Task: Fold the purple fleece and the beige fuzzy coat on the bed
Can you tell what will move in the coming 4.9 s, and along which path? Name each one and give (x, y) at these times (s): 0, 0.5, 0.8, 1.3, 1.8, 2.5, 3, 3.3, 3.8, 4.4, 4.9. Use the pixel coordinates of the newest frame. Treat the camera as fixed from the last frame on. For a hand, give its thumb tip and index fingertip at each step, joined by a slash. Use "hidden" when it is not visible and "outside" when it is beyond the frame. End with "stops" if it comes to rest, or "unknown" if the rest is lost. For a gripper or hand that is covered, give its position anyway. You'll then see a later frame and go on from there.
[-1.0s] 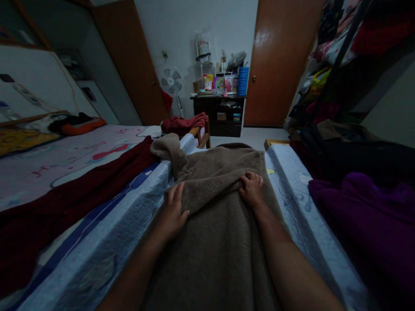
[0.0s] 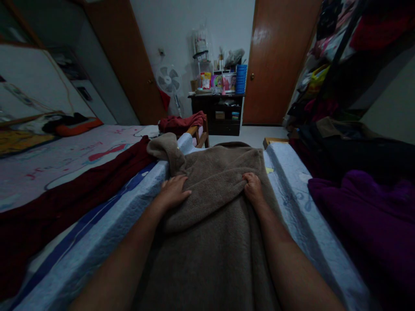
beige fuzzy coat: (210, 216) (212, 216) (212, 216) (210, 216) (210, 216) (210, 217) (207, 221) (204, 224) (205, 226) (204, 227) (206, 223)
left hand: (189, 190)/(188, 181) (212, 211)/(207, 221) (215, 221)/(205, 206) (207, 203)/(204, 206) (196, 184)/(189, 189) (196, 190)/(193, 183) (197, 185)/(195, 186) (191, 189)/(194, 184) (188, 194)/(186, 189) (182, 196)/(184, 192) (204, 214)/(210, 207)
right hand: (248, 186)/(241, 181) (248, 185)/(240, 181) (248, 184)/(240, 181) (248, 185)/(240, 181) (248, 185)/(240, 181) (246, 185)/(240, 182) (214, 206)/(212, 199) (220, 200)/(216, 198) (206, 219)/(200, 209) (206, 220)/(205, 216) (229, 190)/(229, 191)

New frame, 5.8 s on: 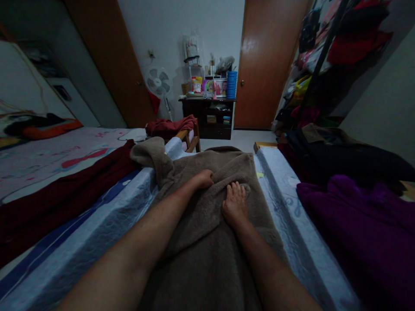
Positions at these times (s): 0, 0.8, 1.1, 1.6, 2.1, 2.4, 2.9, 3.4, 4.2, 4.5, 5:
beige fuzzy coat: (201, 219) (200, 219) (199, 219) (200, 219) (200, 220) (199, 218) (198, 218) (199, 214) (198, 207) stops
left hand: (212, 185)/(215, 182) (219, 187)/(212, 188) (219, 192)/(215, 188) (215, 188)/(215, 186) (212, 183)/(212, 183) (206, 174)/(206, 175) (228, 187)/(229, 178) (234, 192)/(227, 178) (235, 197)/(231, 180) (236, 198)/(235, 183) (236, 197)/(231, 181)
right hand: (226, 199)/(228, 186) (226, 199)/(229, 187) (226, 199)/(229, 189) (226, 199)/(229, 188) (226, 199)/(229, 187) (226, 200)/(229, 187) (237, 195)/(231, 195) (248, 193)/(243, 185) (232, 175)/(236, 165) (235, 167)/(240, 161) (236, 161)/(242, 157)

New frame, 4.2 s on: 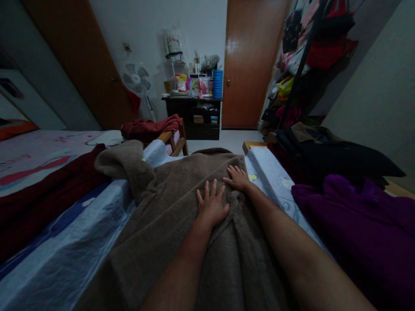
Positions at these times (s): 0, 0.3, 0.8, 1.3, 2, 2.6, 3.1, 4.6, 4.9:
left hand: (228, 205)/(223, 186) (229, 206)/(227, 189) (229, 205)/(223, 187) (229, 205)/(222, 186) (229, 205)/(220, 185) (230, 205)/(220, 186) (230, 204)/(220, 187) (218, 195)/(212, 179) (220, 195)/(210, 183)
right hand: (223, 180)/(227, 169) (227, 171)/(231, 163) (227, 164)/(233, 159) (216, 173)/(224, 168) (216, 171)/(225, 162) (221, 164)/(225, 160) (219, 175)/(225, 169) (214, 181)/(208, 175) (213, 179)/(211, 171)

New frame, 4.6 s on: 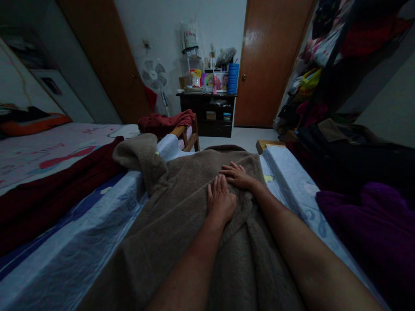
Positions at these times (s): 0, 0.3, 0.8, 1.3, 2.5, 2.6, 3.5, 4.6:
beige fuzzy coat: (198, 219) (198, 219) (197, 218) (196, 219) (194, 226) (193, 226) (194, 231) (196, 264)
left hand: (230, 195)/(225, 177) (232, 195)/(222, 181) (233, 195)/(218, 182) (233, 195)/(231, 182) (235, 196)/(234, 183) (235, 196)/(234, 183) (236, 198)/(232, 184) (205, 271)/(198, 237)
right hand: (226, 180)/(220, 173) (225, 178)/(223, 169) (235, 165)/(245, 158) (239, 170)/(246, 162) (240, 193)/(248, 184) (239, 197)/(250, 186) (253, 194)/(260, 186) outside/(266, 263)

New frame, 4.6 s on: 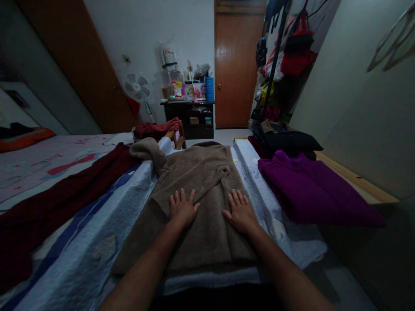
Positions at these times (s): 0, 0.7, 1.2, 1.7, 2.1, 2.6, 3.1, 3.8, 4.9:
beige fuzzy coat: (193, 200) (193, 201) (191, 201) (192, 199) (193, 196) (194, 193) (191, 191) stops
left hand: (198, 204)/(193, 191) (170, 195)/(159, 183) (177, 184)/(156, 175) (191, 177)/(188, 175) (192, 178)/(179, 173) (184, 166)/(178, 164) (186, 171)/(177, 161) (213, 179)/(215, 174) (219, 170)/(222, 171)
right hand: (223, 210)/(229, 195) (226, 208)/(227, 203) (207, 192)/(208, 181) (219, 171)/(215, 170) (226, 167)/(223, 167) (224, 169)/(222, 168) (222, 173)/(224, 165) (221, 177)/(221, 167) (224, 171)/(224, 172)

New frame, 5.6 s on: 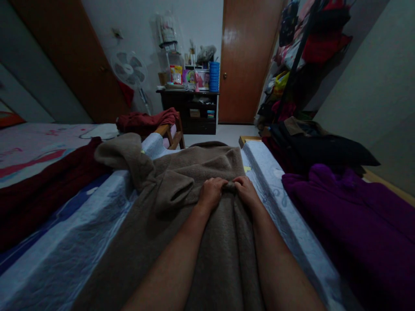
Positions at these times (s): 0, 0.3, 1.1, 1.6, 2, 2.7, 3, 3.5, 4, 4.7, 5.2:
left hand: (222, 186)/(228, 183) (218, 186)/(225, 182) (225, 189)/(225, 186) (219, 186)/(223, 185) (219, 186)/(222, 184) (222, 190)/(222, 185) (217, 184)/(222, 183) (201, 180)/(206, 179) (194, 190)/(197, 188) (201, 184)/(207, 184) (181, 185)/(189, 183)
right hand: (236, 183)/(232, 183) (230, 193)/(231, 182) (232, 187)/(228, 183) stops

